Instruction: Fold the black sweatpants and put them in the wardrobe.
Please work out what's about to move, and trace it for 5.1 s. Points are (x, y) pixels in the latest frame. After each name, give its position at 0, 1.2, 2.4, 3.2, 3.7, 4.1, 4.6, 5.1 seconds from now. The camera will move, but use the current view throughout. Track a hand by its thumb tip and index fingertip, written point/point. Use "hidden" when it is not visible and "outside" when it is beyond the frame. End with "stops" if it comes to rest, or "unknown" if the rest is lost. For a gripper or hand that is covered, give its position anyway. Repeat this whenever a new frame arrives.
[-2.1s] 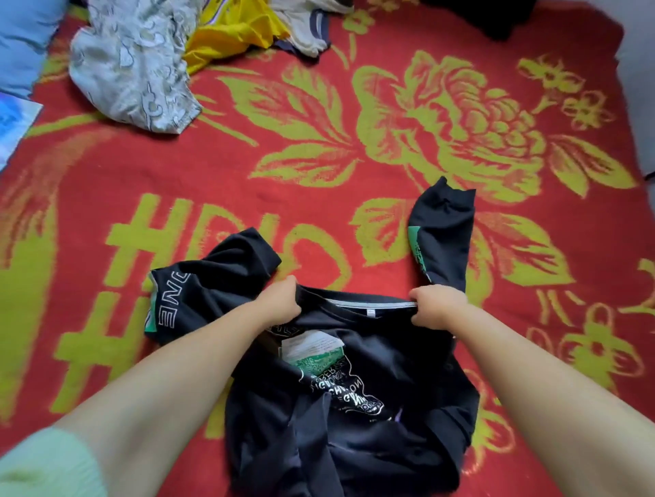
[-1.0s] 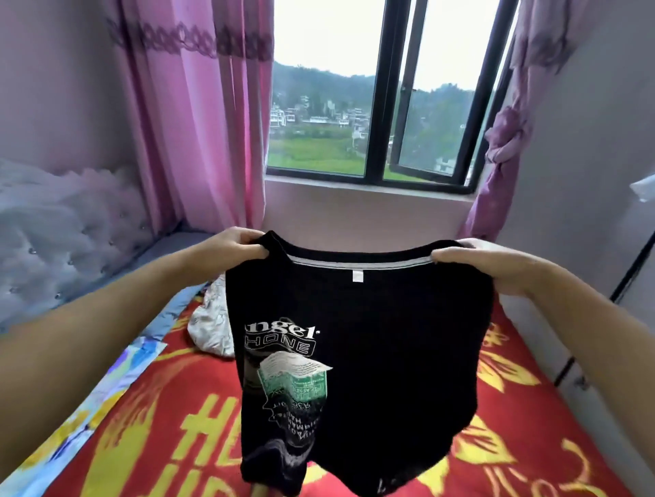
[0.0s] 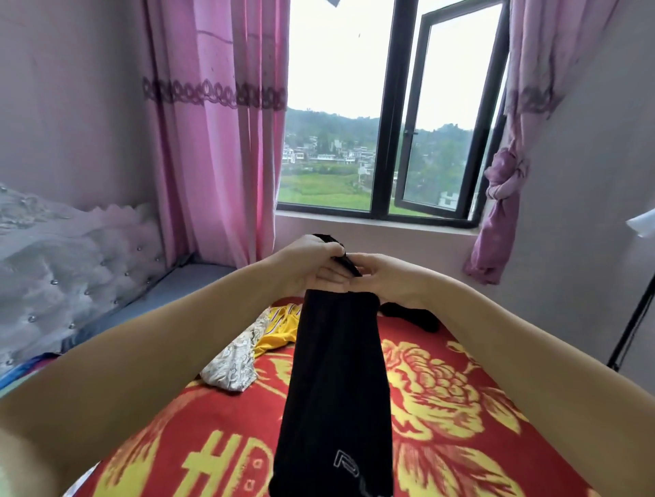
black sweatshirt with green and white print: (336, 395) (279, 336) (347, 304) outside outside outside stops
left hand: (345, 253)/(351, 264) (314, 181)/(314, 175) (320, 242)/(317, 235) outside outside outside outside outside
right hand: (336, 283)/(328, 274) (346, 375)/(340, 361) (480, 358)/(474, 360) outside (464, 477)/(469, 461) outside (506, 479)/(534, 487) (458, 467)/(466, 466)

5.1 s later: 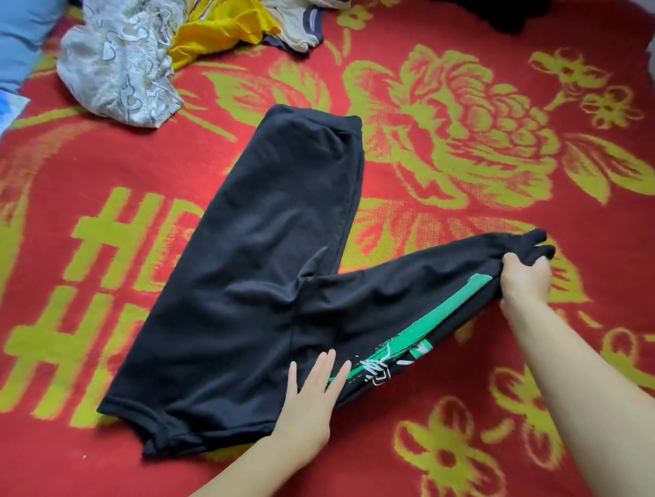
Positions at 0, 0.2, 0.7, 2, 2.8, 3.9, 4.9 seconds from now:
black sweatshirt with green and white print: (266, 292) (260, 280) (254, 277) (284, 282) (290, 279) (281, 285) (287, 289)
left hand: (307, 406)/(346, 355) (294, 391)/(320, 369) (156, 365)/(142, 326) (194, 304)/(219, 305) (235, 418)/(258, 352) (228, 225)/(222, 201) (216, 320)/(215, 288)
right hand: (508, 256)/(518, 252) (431, 141)/(444, 136) (279, 434)/(245, 373) (345, 297)/(365, 279) (332, 412)/(311, 347) (334, 226)/(339, 206) (330, 324)/(335, 296)

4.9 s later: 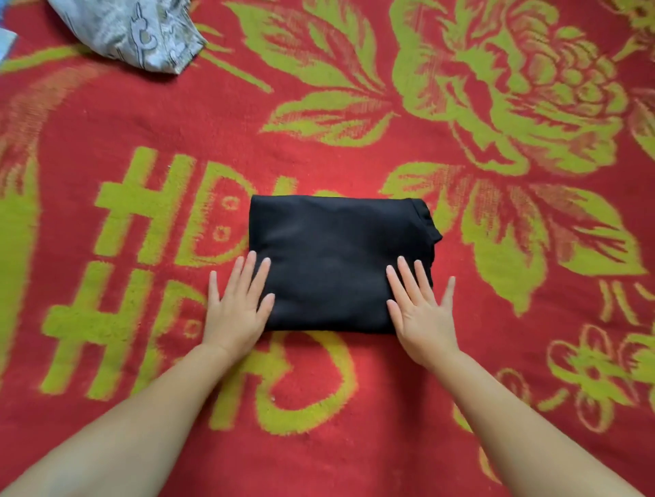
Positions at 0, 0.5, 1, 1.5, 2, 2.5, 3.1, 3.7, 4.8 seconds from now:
black sweatshirt with green and white print: (343, 263) (341, 255) (321, 341) hidden hidden hidden hidden outside outside
left hand: (270, 297)/(263, 262) (279, 301)/(310, 254) (223, 316)/(264, 241) unknown
right hand: (391, 300)/(392, 270) (370, 306)/(353, 254) (385, 294)/(332, 237) unknown

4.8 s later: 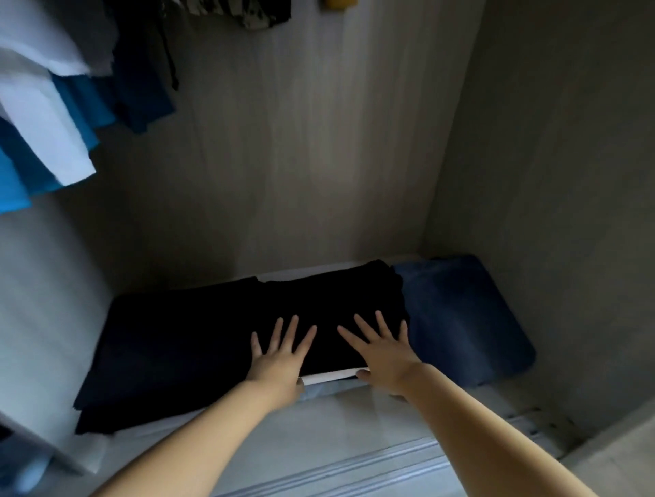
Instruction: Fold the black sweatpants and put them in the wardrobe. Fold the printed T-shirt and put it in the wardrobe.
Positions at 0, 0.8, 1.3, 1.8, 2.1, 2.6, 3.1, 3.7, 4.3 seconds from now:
black sweatshirt with green and white print: (330, 316) outside hidden hidden hidden hidden hidden hidden hidden
left hand: (299, 378)/(311, 323) outside unknown

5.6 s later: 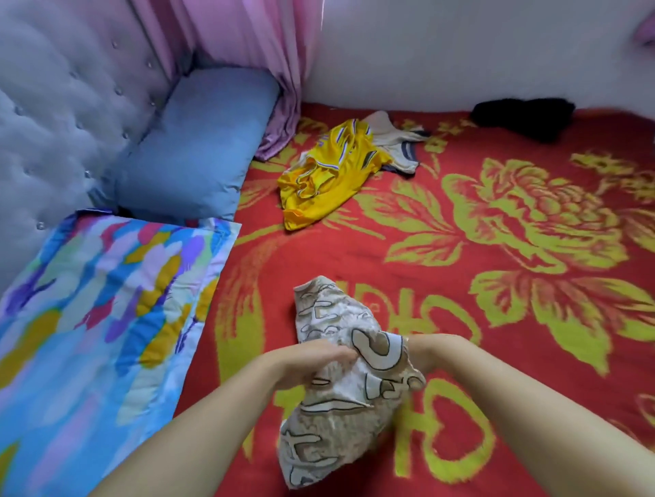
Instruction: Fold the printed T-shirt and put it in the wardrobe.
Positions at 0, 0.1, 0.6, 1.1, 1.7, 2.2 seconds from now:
beige letter-print T-shirt: (343, 384) (370, 395) (377, 394) (363, 357) (374, 260) (416, 260)
left hand: (358, 357)/(351, 367) (352, 355)/(349, 371) (331, 331)/(336, 337) (335, 277)/(341, 275) outside/(459, 49) outside/(351, 5)
right hand: (410, 372)/(411, 378) (437, 371)/(433, 378) (374, 330)/(392, 312) (368, 294)/(359, 302) (436, 175)/(428, 190) outside/(645, 83)

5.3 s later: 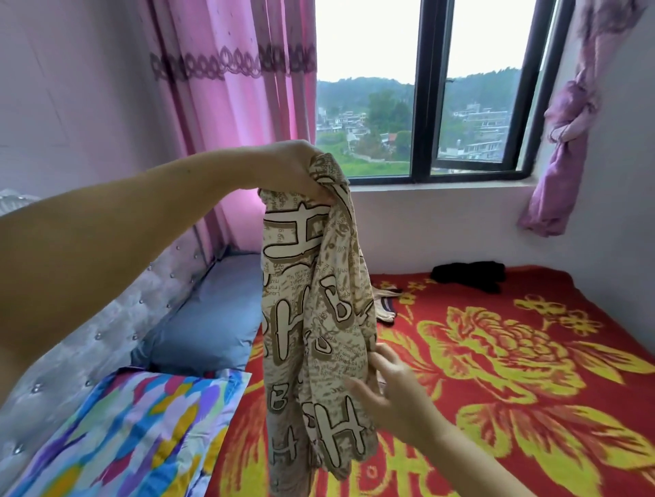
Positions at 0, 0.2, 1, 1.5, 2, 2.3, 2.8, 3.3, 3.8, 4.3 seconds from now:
beige letter-print T-shirt: (317, 328) (310, 325) (359, 332) (347, 315) (368, 473) (356, 460) (356, 461) (359, 438) stops
right hand: (341, 377)/(347, 373) (363, 353)/(364, 365) (452, 292)/(458, 299) (444, 325)/(438, 324) outside (398, 467)/(378, 432) outside outside outside outside

